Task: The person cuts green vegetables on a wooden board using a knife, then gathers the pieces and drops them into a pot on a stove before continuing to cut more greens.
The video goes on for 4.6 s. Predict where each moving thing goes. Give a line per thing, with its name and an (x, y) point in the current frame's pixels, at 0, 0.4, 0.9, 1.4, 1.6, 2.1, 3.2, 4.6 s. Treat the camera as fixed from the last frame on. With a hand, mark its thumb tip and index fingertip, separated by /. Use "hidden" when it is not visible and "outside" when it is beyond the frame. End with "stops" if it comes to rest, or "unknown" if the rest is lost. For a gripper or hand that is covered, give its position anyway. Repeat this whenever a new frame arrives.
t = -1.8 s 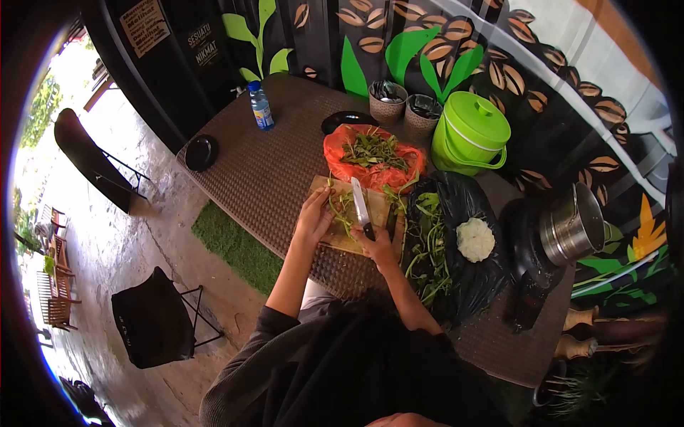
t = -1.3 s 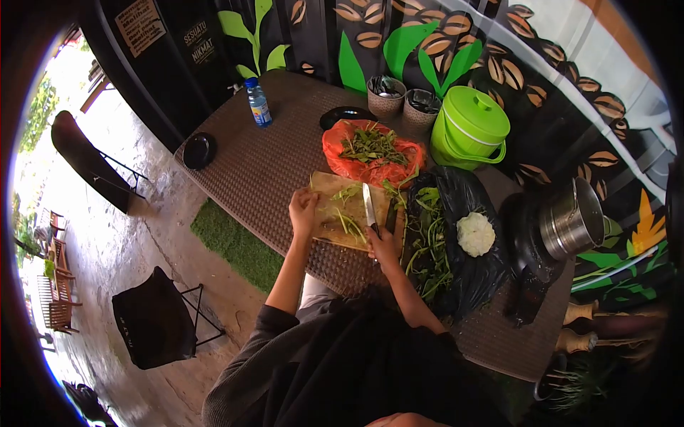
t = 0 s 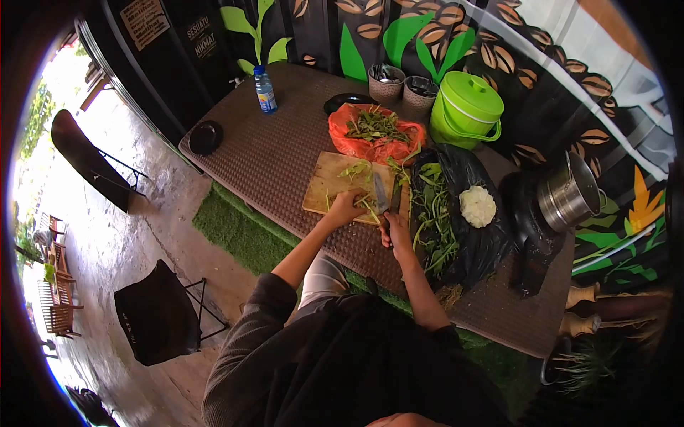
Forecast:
kitchen knife with black handle: (382, 201) (395, 202) (387, 205) (390, 209) (387, 209) (381, 211) (345, 213) (341, 214)
long green vegetable stem: (369, 208) (372, 208) (319, 181) (311, 180) (311, 179) (311, 179) (308, 183) (304, 186)
left hand: (369, 208)/(365, 193) (373, 213)/(378, 200) (347, 169)/(345, 160) (343, 176)/(345, 167) (354, 175)/(357, 165) (350, 164)/(350, 155) (330, 199)/(328, 190) (324, 197)/(324, 190)
right hand: (388, 210)/(380, 215) (396, 215)/(389, 219) (389, 218)/(383, 220) (386, 224)/(392, 225) (384, 222)/(389, 224) (381, 225)/(388, 224) (354, 225)/(354, 230) (344, 225)/(347, 233)

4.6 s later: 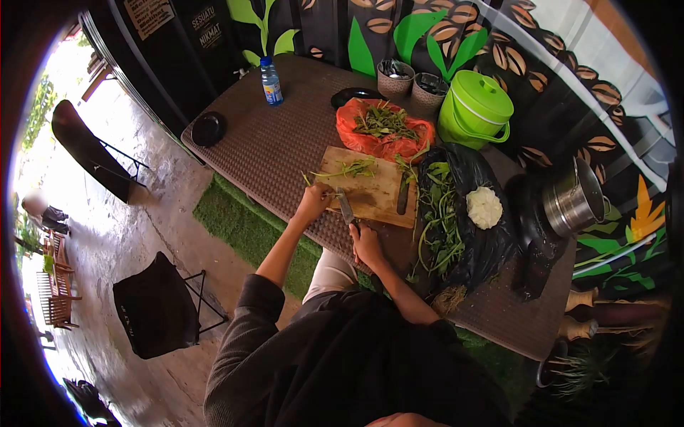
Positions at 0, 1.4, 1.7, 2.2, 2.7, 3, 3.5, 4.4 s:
kitchen knife with black handle: (347, 211) (348, 210) (403, 166) (405, 156) (405, 179) (406, 190) (385, 209) (380, 222)
long green vegetable stem: (310, 181) (312, 183) (305, 190) (306, 189) (307, 190) (306, 190) (322, 194) (322, 197)
left hand: (331, 193)/(331, 186) (326, 179)/(319, 175) (346, 184)/(340, 180) (347, 185)/(342, 184) (347, 185)/(342, 183) (347, 187)/(344, 182) (367, 207)/(364, 202) (366, 205)/(365, 199)
right hand: (351, 222)/(353, 231) (359, 218)/(355, 232) (409, 179)/(400, 187) (403, 170)/(413, 168) (403, 193)/(414, 187) (410, 198)/(411, 201) (393, 228)/(392, 229) (381, 236)/(392, 225)

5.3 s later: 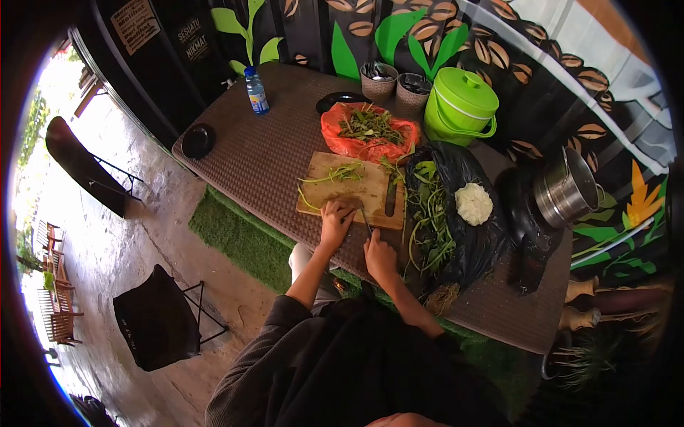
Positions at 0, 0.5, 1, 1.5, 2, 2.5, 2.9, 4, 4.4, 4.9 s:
kitchen knife with black handle: (367, 222) (365, 213) (363, 214) (363, 211) (357, 208) (355, 213) (353, 209) (350, 206) stops
right hand: (368, 238)/(377, 230) (367, 230)/(378, 220) (361, 234)/(373, 220) (363, 226)/(374, 215) (360, 225)/(371, 217) (356, 231)/(365, 227) (355, 226)/(365, 220) stops

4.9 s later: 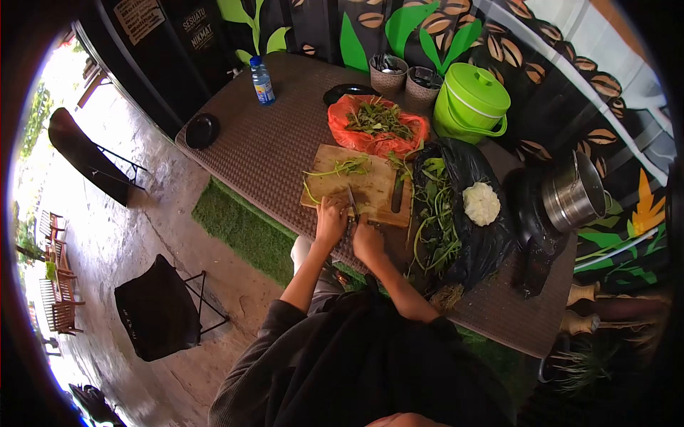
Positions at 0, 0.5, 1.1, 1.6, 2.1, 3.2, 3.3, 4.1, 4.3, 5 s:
long green vegetable stem: (312, 197) (311, 196) (313, 196) (311, 194) (310, 196) (305, 199) (305, 200) (302, 200) (302, 201) (328, 208)
left hand: (346, 207)/(347, 201) (344, 205)/(341, 195) (349, 208)/(347, 194) (347, 206)/(344, 194) (335, 204)/(337, 198) (335, 203)/(333, 197) stops
right hand: (355, 222)/(365, 216) (353, 215)/(360, 213) (360, 219)/(367, 217) (355, 216)/(362, 214) (355, 222)/(365, 212) (348, 216)/(360, 210) (347, 222)/(357, 216) (345, 215)/(356, 206) (344, 220)/(355, 210) (353, 217)/(366, 205)

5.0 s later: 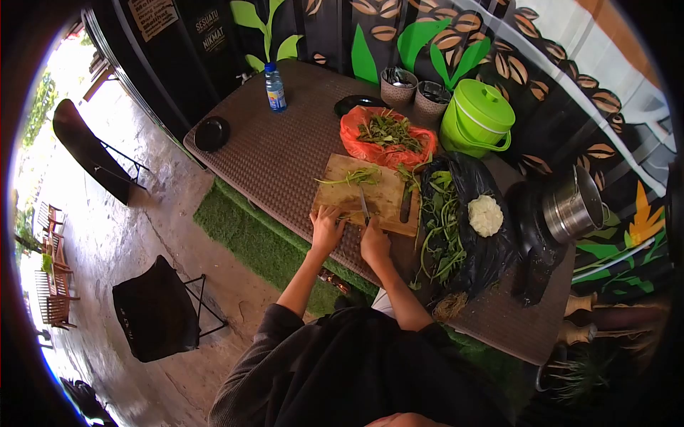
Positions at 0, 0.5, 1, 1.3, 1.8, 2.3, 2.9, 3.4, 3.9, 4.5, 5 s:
long green vegetable stem: (340, 217) (343, 214) (348, 212) (353, 211) (350, 211) (352, 212) (352, 210) (350, 208) stops
left hand: (346, 215)/(342, 208) (348, 212)/(347, 209) (351, 210)/(348, 207) (354, 212)/(352, 209) (354, 211)/(351, 209) (349, 211)/(352, 207) (357, 209)/(359, 207) (353, 208)/(354, 205) stops
right hand: (363, 226)/(376, 215) (366, 227)/(375, 215) (364, 226)/(372, 223) (367, 225)/(373, 222) (363, 229)/(372, 226) (367, 234)/(376, 233) (358, 223)/(365, 230) (357, 220)/(367, 225) (353, 221)/(365, 223) (343, 220)/(349, 227) (344, 212)/(351, 220)

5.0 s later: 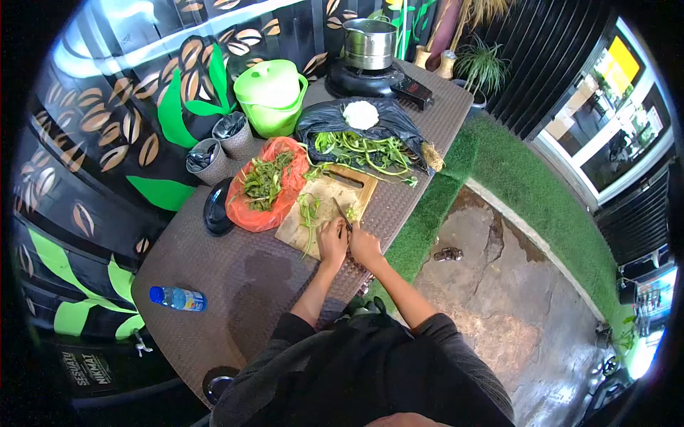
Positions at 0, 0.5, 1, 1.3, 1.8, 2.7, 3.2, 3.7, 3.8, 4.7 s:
kitchen knife with black handle: (342, 213) (352, 218) (362, 227) (371, 209) (368, 206) (364, 204) (363, 202) (361, 206) (360, 202) (358, 208)
wooden cutting board: (326, 211) (326, 211) (339, 213) (349, 199) stops
long green vegetable stem: (344, 226) (344, 227) (355, 233) (362, 213) (362, 214) (360, 215) (360, 216) (359, 216) stops
left hand: (344, 224)/(343, 220) (343, 224)/(344, 219) (353, 232)/(354, 226) (364, 213)/(363, 208) (361, 213)/(359, 209) (360, 212)/(359, 210) (360, 212)/(359, 210) (361, 212)/(358, 209) (359, 212)/(355, 206) (356, 213)/(352, 204)
right hand: (350, 232)/(357, 227) (357, 234)/(365, 232) (367, 249)/(377, 246) (373, 225)/(382, 223) (370, 221)/(378, 219) (366, 224)/(375, 221) (366, 221)/(374, 214) (363, 224)/(372, 220) (363, 219)/(372, 215) (360, 226)/(369, 222)

